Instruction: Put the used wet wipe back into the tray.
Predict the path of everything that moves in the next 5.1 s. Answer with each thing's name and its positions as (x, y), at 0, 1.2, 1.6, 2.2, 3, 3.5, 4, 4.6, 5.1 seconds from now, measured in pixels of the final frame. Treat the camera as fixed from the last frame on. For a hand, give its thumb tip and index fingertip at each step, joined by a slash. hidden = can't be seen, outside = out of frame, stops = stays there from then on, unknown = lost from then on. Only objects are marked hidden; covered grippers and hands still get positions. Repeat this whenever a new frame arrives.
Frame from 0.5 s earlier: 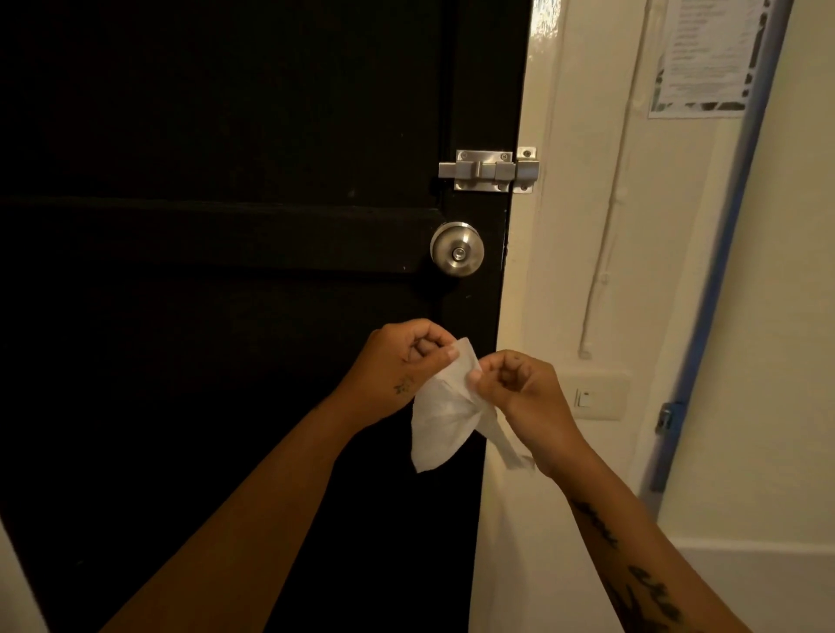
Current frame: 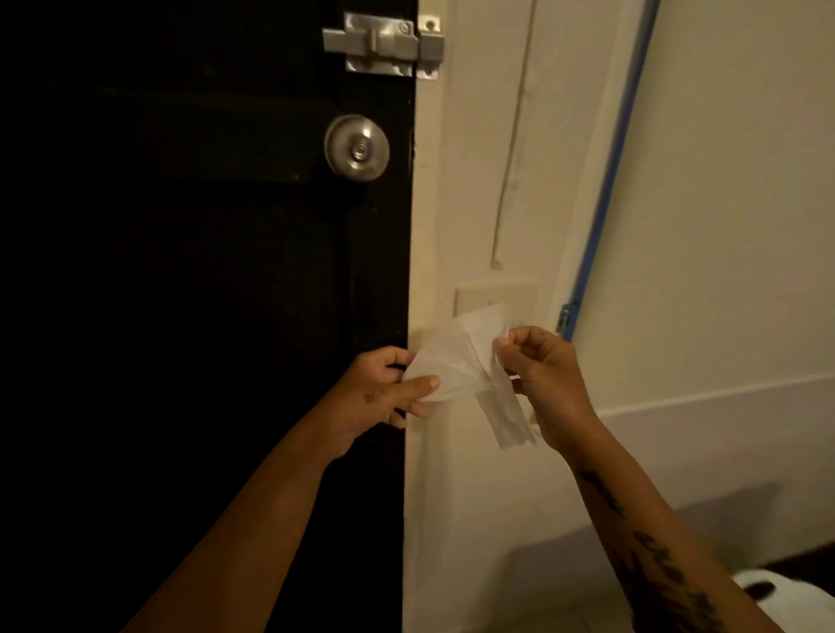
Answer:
white wet wipe: (475, 368) (796, 489) outside outside outside (827, 607) outside outside outside
left hand: (440, 377)/(431, 363) (802, 464)/(813, 460) outside outside outside outside (758, 618)/(770, 626) outside (787, 624)/(780, 621)
right hand: (496, 340)/(495, 351) (823, 499)/(816, 492) outside outside outside outside outside outside outside

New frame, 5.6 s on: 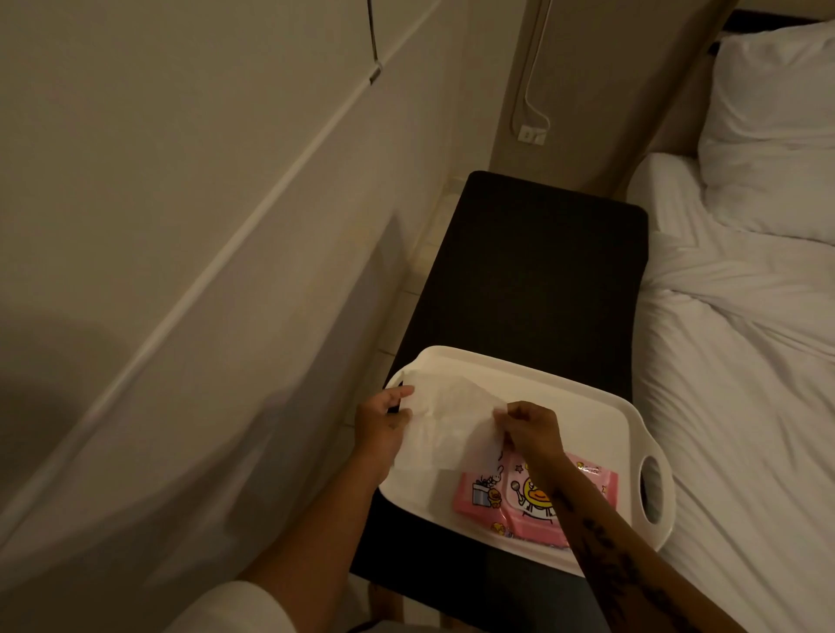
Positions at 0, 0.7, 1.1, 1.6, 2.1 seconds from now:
left hand: (407, 414)/(413, 390) (439, 402)/(439, 369) (430, 425)/(443, 397) (407, 431)/(434, 398) (420, 420)/(434, 405)
right hand: (497, 411)/(495, 421) (486, 419)/(476, 402) (496, 432)/(486, 415) (495, 439)/(485, 418) (446, 438)/(458, 414)

